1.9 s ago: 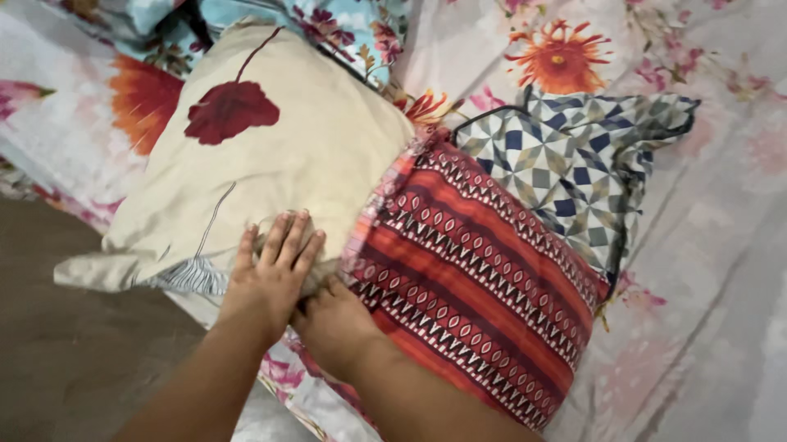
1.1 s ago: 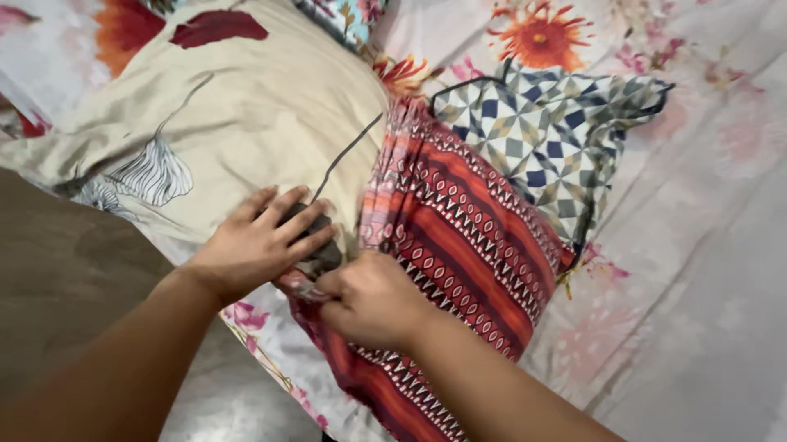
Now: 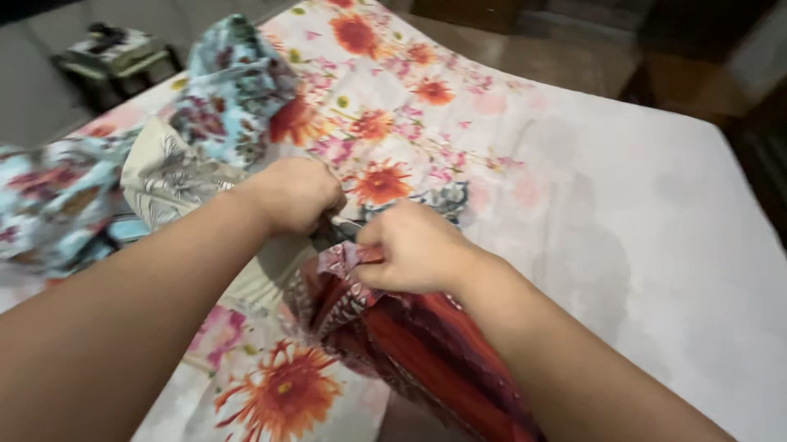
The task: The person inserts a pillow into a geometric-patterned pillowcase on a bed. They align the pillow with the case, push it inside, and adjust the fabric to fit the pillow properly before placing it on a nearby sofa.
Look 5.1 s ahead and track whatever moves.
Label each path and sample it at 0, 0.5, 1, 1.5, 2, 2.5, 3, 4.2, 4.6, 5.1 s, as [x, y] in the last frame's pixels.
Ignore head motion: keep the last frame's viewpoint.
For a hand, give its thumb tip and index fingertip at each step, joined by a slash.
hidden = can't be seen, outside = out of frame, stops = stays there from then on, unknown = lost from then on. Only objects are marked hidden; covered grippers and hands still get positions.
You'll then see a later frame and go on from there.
cream floral pillow: [252, 264] [289, 216] [320, 228] [346, 248] [404, 233] [401, 235] [389, 235] [459, 261] [473, 274] [472, 229]
red striped pillowcase: [424, 338] [489, 364] [501, 365] [530, 377] [515, 316] [529, 322] [532, 320] [618, 435] outside outside
left hand: [313, 220]/[320, 215] [359, 213]/[364, 211] [393, 278]/[427, 255] [427, 299]/[443, 274] [405, 366]/[409, 312] [397, 357]/[375, 335] [397, 326]/[403, 346] [480, 315]/[466, 328] [476, 312]/[455, 318] [519, 246]/[505, 250]
right hand: [367, 278]/[384, 265] [383, 309]/[378, 300] [446, 351]/[424, 325] [496, 346]/[474, 311] [474, 370]/[459, 334] [417, 358]/[400, 311] [411, 355]/[409, 342] [529, 370]/[524, 358] [554, 440]/[529, 355] outside

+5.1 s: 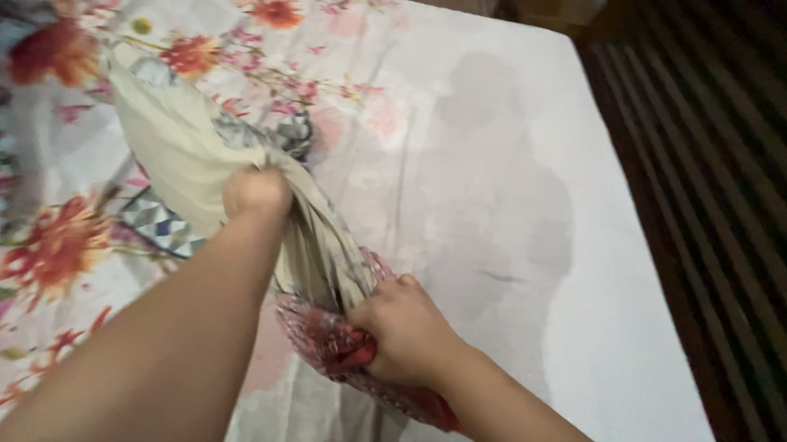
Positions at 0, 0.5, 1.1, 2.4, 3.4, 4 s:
cream floral pillow: [234, 160] [330, 184] [346, 217] [323, 258] [238, 298] [208, 340]
red striped pillowcase: [363, 350] [408, 348] [441, 343] outside outside outside
left hand: [272, 168]/[268, 176] [378, 276]/[368, 251] [383, 352]/[380, 332] [256, 385]/[266, 364] outside outside
right hand: [364, 355]/[358, 340] [437, 304]/[431, 275] [413, 339]/[402, 318] [294, 356]/[262, 327] [189, 365]/[181, 349] outside

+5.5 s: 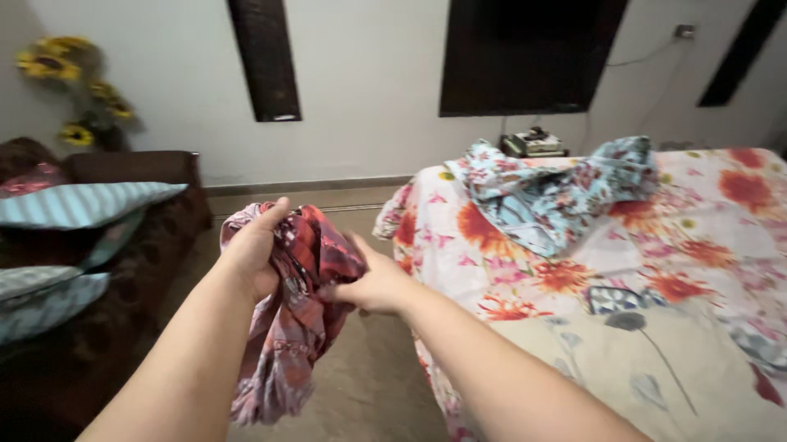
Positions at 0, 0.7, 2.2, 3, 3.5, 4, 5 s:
red striped pillowcase: [293, 301] [215, 266] outside outside outside hidden hidden
left hand: [286, 202]/[305, 216] outside unknown
right hand: [334, 287]/[336, 257] [326, 151]/[320, 147] outside outside/[20, 435] [271, 387]/[244, 367] [457, 347]/[442, 318] [571, 333]/[562, 303]

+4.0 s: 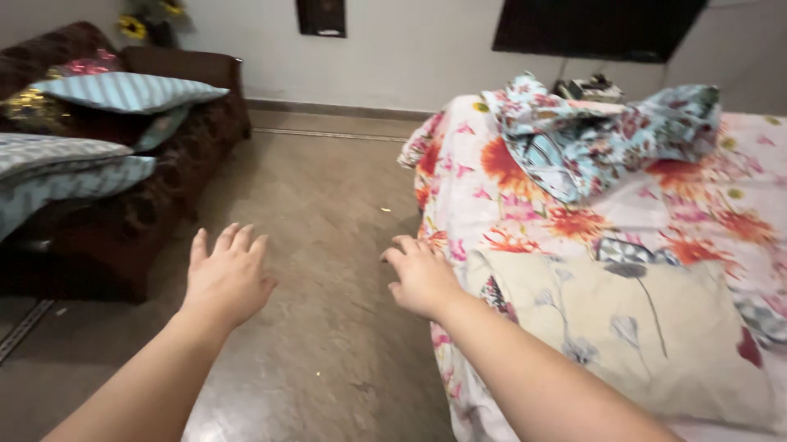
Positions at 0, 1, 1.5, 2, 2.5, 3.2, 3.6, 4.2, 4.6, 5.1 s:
cream floral pillow: [621, 331] [621, 331] [621, 331] [608, 316] [598, 316] [594, 315] [588, 312] [591, 309] [616, 292] [677, 313]
left hand: [271, 283]/[260, 237] [421, 240]/[428, 206] [469, 288]/[469, 257] [496, 348]/[480, 340] [471, 346]/[461, 350] [468, 325]/[487, 347] [470, 310]/[451, 315] [498, 301]/[482, 301] [557, 269]/[537, 267] [725, 284]/[724, 270]
right hand: [395, 288]/[386, 259] [519, 291]/[518, 262] [537, 330]/[543, 312] [518, 355]/[530, 341] [515, 357]/[516, 353] [496, 373]/[492, 353] [506, 354]/[504, 338] [511, 343]/[511, 320] [539, 301]/[580, 275] [689, 319]/[723, 315]

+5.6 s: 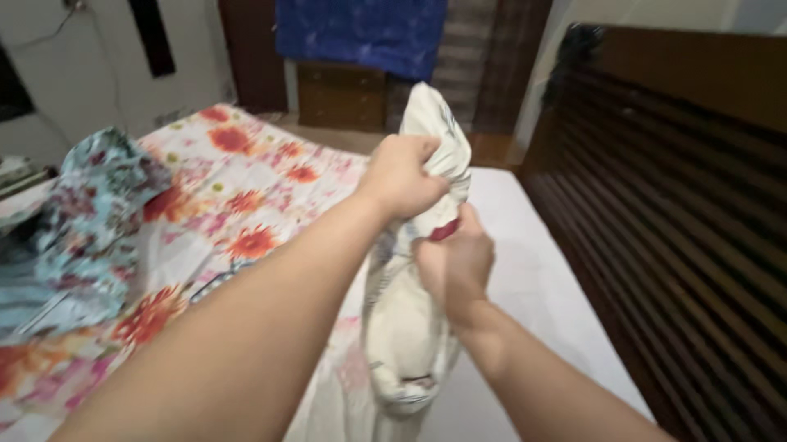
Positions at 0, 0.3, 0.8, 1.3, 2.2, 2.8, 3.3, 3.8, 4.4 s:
cream floral pillow: [406, 307] [428, 326] [428, 357] [383, 365] [365, 330] stops
geometric-patterned pillowcase: [221, 280] [221, 280] [221, 280] [221, 280] [291, 278] [296, 236] [243, 233] [139, 221] [100, 184]
left hand: [443, 181]/[436, 164] [411, 173]/[418, 170] [312, 268]/[323, 247] [276, 323]/[284, 309] [288, 346]/[290, 337] [294, 272]/[284, 266] [216, 211]/[213, 203] [80, 109]/[78, 121] [52, 101]/[41, 113]
right hand: [422, 239]/[441, 225] [419, 227]/[437, 215] [364, 298]/[383, 293] [326, 318]/[326, 304] [297, 340]/[303, 344] [316, 294]/[325, 283] [305, 223]/[298, 214] [193, 204]/[211, 181] [191, 101]/[184, 116]

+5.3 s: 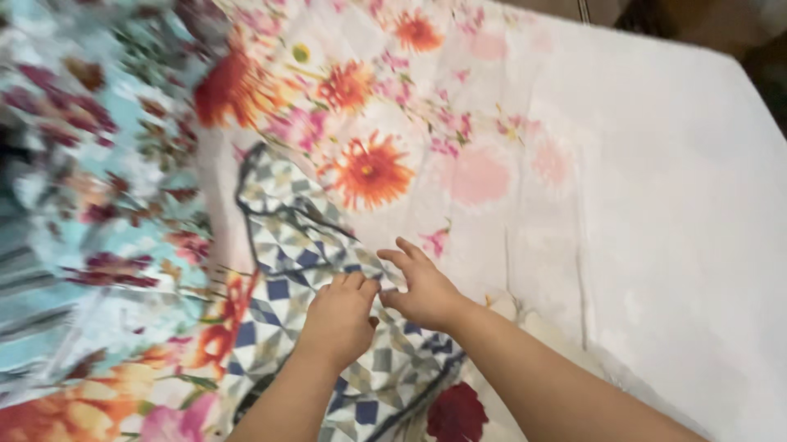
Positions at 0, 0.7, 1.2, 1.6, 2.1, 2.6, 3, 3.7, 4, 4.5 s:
cream floral pillow: [541, 381] [541, 381] [566, 402] [574, 422] outside outside outside outside outside outside
geometric-patterned pillowcase: [314, 307] [316, 305] [325, 306] [344, 297] [371, 323] [372, 333] [373, 356] [350, 342] [353, 340] [386, 360]
left hand: [373, 323]/[374, 293] [439, 375]/[436, 361] [435, 334]/[417, 326] [470, 315]/[468, 313] [491, 376]/[499, 351] [417, 417]/[421, 397] outside/[394, 440] outside outside outside
right hand: [384, 301]/[381, 253] [476, 345]/[487, 312] [540, 332]/[543, 333] [500, 369]/[492, 350] [491, 365]/[496, 328] [538, 387]/[530, 376] outside/[485, 428] outside outside outside

